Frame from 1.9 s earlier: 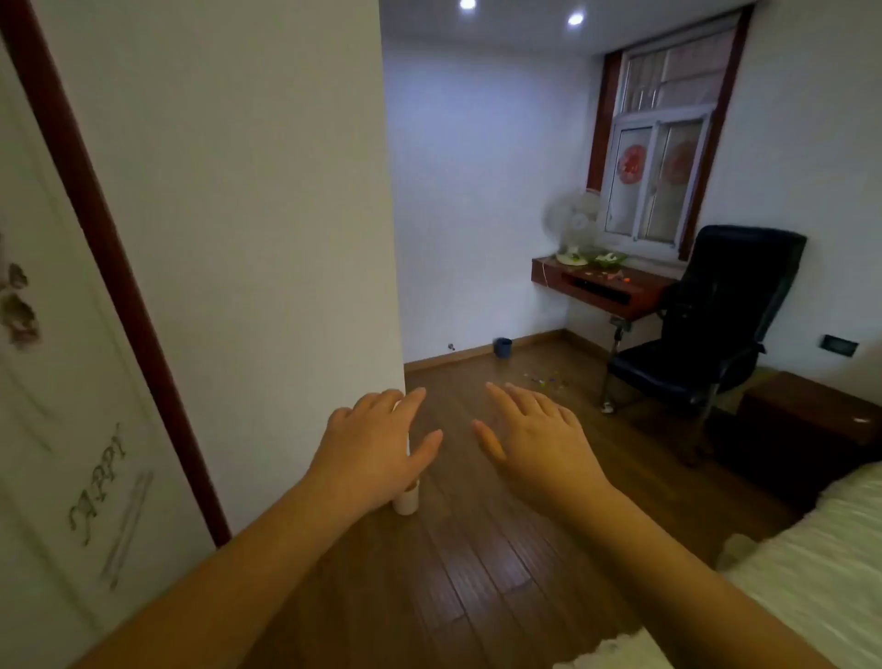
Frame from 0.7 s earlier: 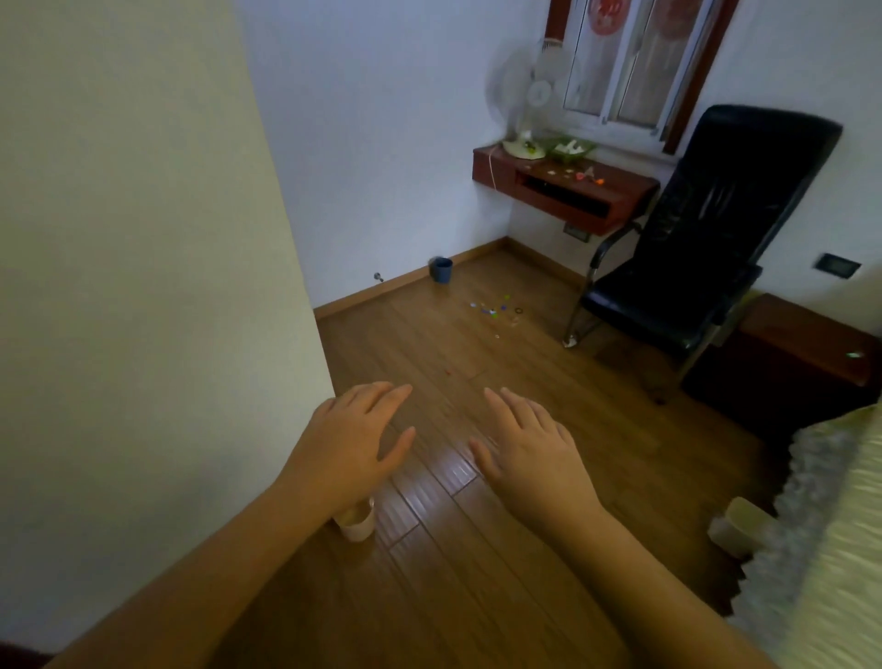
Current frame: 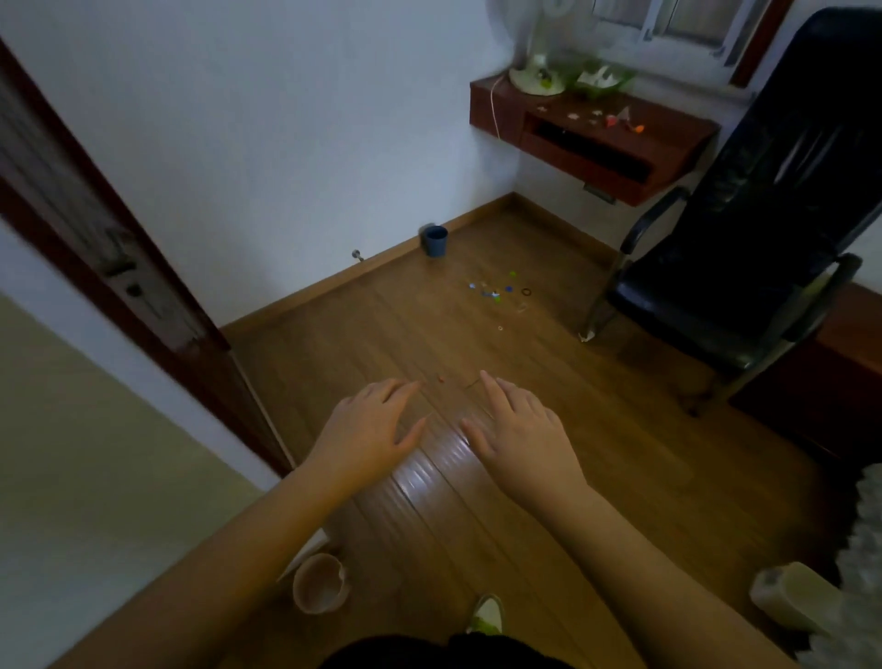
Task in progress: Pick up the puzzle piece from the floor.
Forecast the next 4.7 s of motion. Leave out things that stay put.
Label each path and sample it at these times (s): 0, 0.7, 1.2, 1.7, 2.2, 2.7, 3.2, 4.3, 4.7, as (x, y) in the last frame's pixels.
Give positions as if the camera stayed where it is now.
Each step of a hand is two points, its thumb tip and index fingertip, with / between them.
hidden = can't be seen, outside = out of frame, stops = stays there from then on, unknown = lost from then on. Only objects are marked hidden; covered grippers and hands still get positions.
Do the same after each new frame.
left hand: (429, 413)/(421, 369) (420, 261)/(415, 261) (440, 283)/(438, 273) (443, 360)/(439, 350) (448, 374)/(446, 372) (461, 333)/(462, 336) (493, 259)/(494, 263) (484, 256)/(481, 258) (481, 286)/(481, 286)
right hand: (460, 414)/(484, 363) (448, 256)/(459, 243) (455, 257)/(463, 253) (461, 326)/(459, 317) (465, 342)/(462, 337) (482, 303)/(480, 295) (520, 249)/(520, 241) (497, 265)/(494, 259) (498, 295)/(501, 296)

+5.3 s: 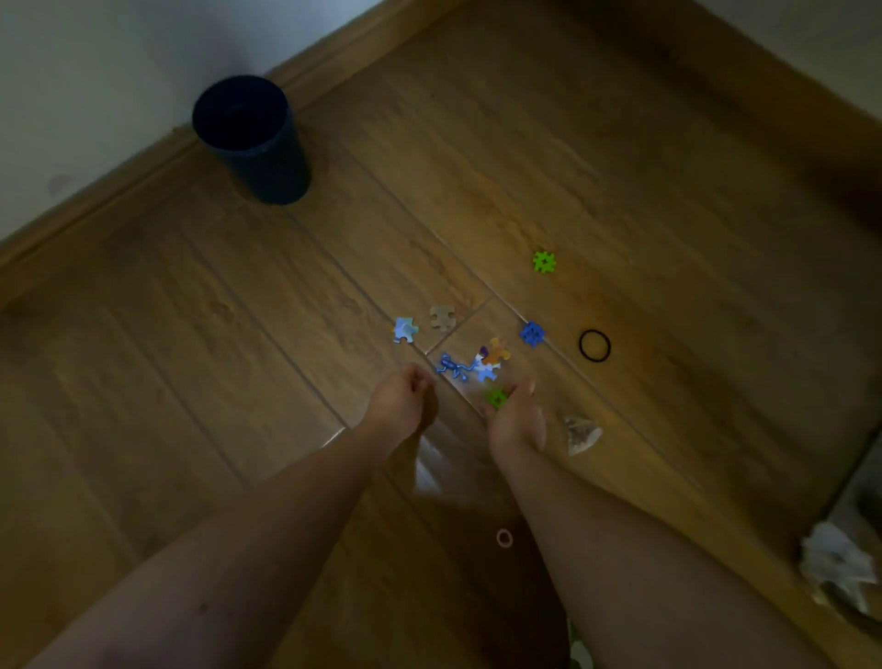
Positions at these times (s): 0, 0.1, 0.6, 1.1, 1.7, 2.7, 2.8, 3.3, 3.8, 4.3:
blue plastic gear piece: (532, 332) (532, 332) (532, 332) (527, 327) hidden (538, 286) (542, 298) (583, 346) (576, 375) (568, 387)
green plastic gear piece: (544, 261) (544, 261) (544, 261) (544, 261) (539, 265) (517, 292) (523, 300) (565, 339) (555, 372) (545, 382)
left hand: (424, 381)/(433, 385) (426, 369)/(431, 380) (426, 335)/(440, 357) (402, 334)/(419, 350) (394, 315)/(414, 334) (406, 345)/(399, 313) (407, 339)/(400, 309) (417, 328)/(397, 327) (451, 326)/(440, 296) (456, 336)/(441, 321)
right hand: (488, 399)/(510, 391) (501, 392)/(513, 383) (551, 325)/(556, 341) (514, 333)/(538, 325) (536, 237)/(545, 259) (511, 293)/(513, 288) (516, 304)/(516, 297) (551, 340)/(555, 331) (544, 377)/(546, 363) (537, 386)/(538, 373)

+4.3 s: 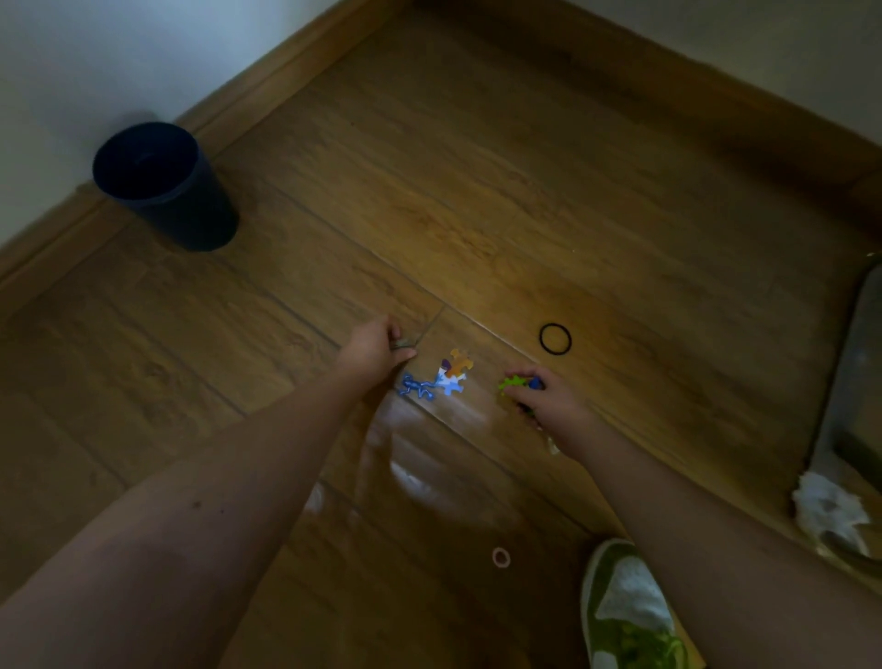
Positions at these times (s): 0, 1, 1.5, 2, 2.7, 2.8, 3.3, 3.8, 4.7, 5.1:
blue plastic gear piece: (536, 383) (543, 400) (538, 397) (520, 402) (524, 409) (526, 415) (525, 443) (521, 437) hidden hidden
green plastic gear piece: (513, 383) (515, 409) (510, 405) (494, 410) (498, 417) (499, 422) (498, 446) (494, 440) hidden hidden
gray puzzle piece: (405, 342) (454, 362) (441, 333) (433, 342) (432, 353) (432, 355) (432, 363) (435, 354) (453, 353) (472, 345)
blue and white puzzle piece: (449, 381) (449, 381) (449, 381) (449, 381) (449, 381) (449, 381) (439, 376) (434, 368) (463, 381) (483, 383)
small blue toy figure: (416, 386) (416, 386) (416, 386) (416, 386) hidden hidden hidden hidden (447, 400) (470, 393)
left hand: (415, 352)/(396, 340) (467, 377)/(451, 358) (460, 342)/(441, 343) (448, 353)/(430, 344) (445, 391)/(427, 354) (447, 393)/(427, 354) (446, 385)/(418, 354) (449, 378)/(432, 341) (482, 370)/(466, 381) (498, 367)/(496, 373)
right hand: (505, 389)/(504, 375) (511, 405)/(509, 392) (509, 402)/(505, 384) (492, 406)/(488, 393) (496, 412)/(493, 400) (498, 421)/(493, 405) (495, 454)/(504, 448) (490, 446)/(504, 444) (499, 571)/(492, 526) (504, 492)/(507, 491)

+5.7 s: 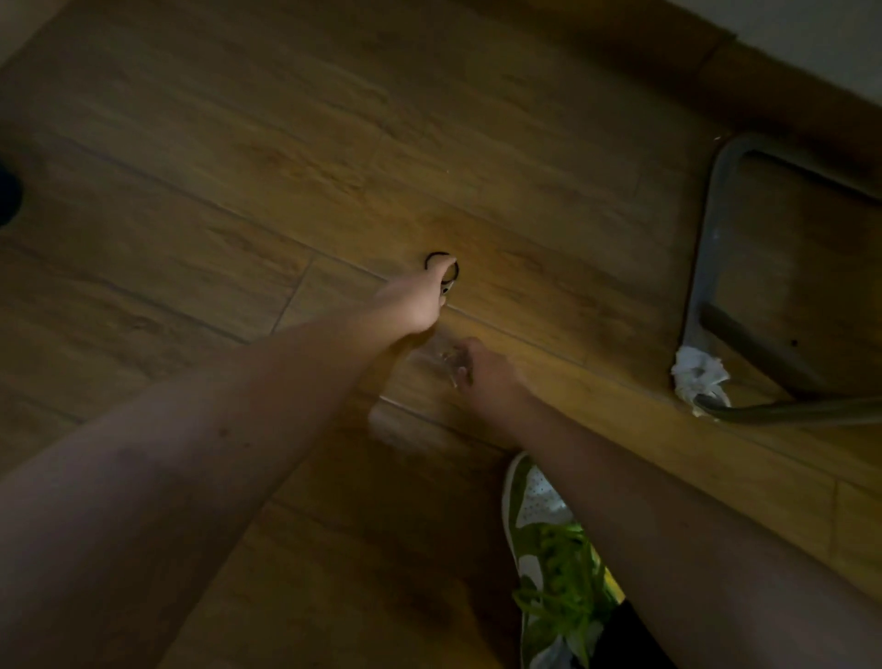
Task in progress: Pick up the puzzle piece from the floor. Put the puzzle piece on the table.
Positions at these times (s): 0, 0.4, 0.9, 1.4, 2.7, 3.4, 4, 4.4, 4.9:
pyramid tea bag: (453, 364) (478, 368) (440, 321) (279, 296) hidden hidden hidden hidden hidden
black hair tie: (441, 268) (449, 295) (429, 291) (254, 274) hidden hidden hidden hidden hidden
left hand: (441, 295)/(448, 256) (444, 310)/(436, 304) (429, 297)/(419, 301) (258, 287)/(256, 299) unknown
right hand: (457, 364)/(454, 346) (485, 361)/(479, 359) (450, 313)/(444, 322) (307, 284)/(305, 294) unknown

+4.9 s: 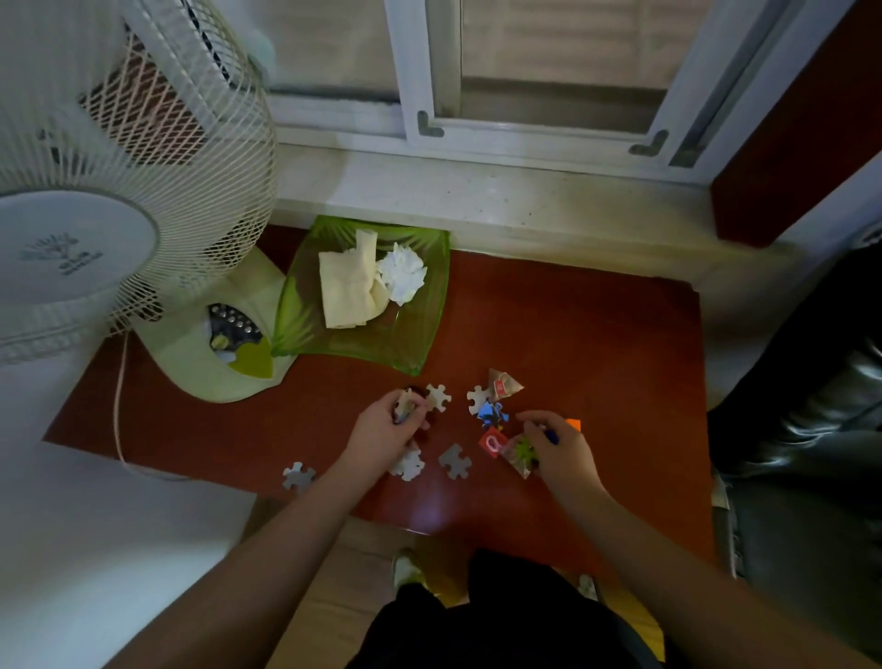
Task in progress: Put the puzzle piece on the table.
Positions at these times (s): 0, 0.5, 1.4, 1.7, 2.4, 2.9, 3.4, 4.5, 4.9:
green plastic gear piece: (524, 451) (513, 430) hidden hidden hidden hidden hidden hidden hidden
blue and white puzzle piece: hidden (423, 409) (435, 392) (437, 395) (379, 421) (360, 437) (361, 437) (366, 446) (375, 440)
small blue toy figure: (409, 455) (428, 430) (447, 416) (451, 410) (465, 433) stops
left hand: (421, 407)/(423, 407) (415, 398)/(423, 395) (428, 392)/(432, 385) (435, 397)/(440, 386) (379, 418)/(385, 408) (365, 433)/(371, 416) (347, 423)/(373, 420) (368, 420)/(373, 421) (376, 414)/(383, 414)
right hand: (530, 419)/(517, 416) (510, 414)/(502, 410) (493, 412)/(484, 398) (450, 419)/(455, 407) (469, 401)/(458, 372) (459, 389)/(466, 379) (430, 406)/(436, 377) (446, 394)/(451, 374) (430, 414)/(432, 415)

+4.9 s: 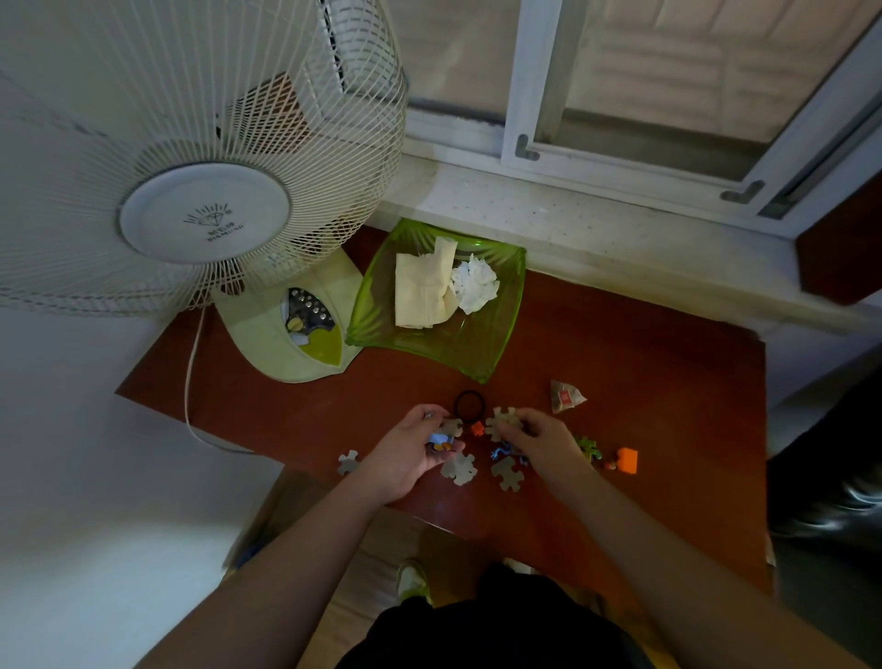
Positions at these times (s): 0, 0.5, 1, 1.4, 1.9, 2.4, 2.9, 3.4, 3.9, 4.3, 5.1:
gray puzzle piece: (502, 422) (477, 423) (465, 430) (444, 446) hidden hidden hidden hidden hidden hidden hidden
gray puzzle piece: (507, 473) (507, 473) (507, 473) (507, 473) (507, 473) (502, 479) (512, 485) (485, 463) (397, 473) (305, 501) (345, 485)
whitish puzzle piece: (459, 468) (459, 468) (459, 468) (459, 468) (459, 468) (459, 468) (463, 467) (438, 447) hidden hidden hidden
left hand: (441, 415)/(448, 416) (451, 426)/(451, 418) (441, 429)/(447, 419) (415, 403)/(460, 422) (412, 426)/(423, 419) (444, 454)/(442, 442) (457, 475)/(464, 447) (457, 449)/(451, 440) (374, 433)/(412, 451) (295, 478)/(308, 470) (310, 445)/(359, 457)
right hand: (496, 422)/(496, 423) (473, 422)/(469, 424) (459, 431)/(464, 429) (442, 442)/(440, 416) (509, 474)/(510, 454) (496, 487)/(513, 465) (507, 498)/(519, 479) (491, 461)/(486, 459) (408, 437)/(410, 437) (352, 469)/(366, 446) (368, 467)/(371, 461)

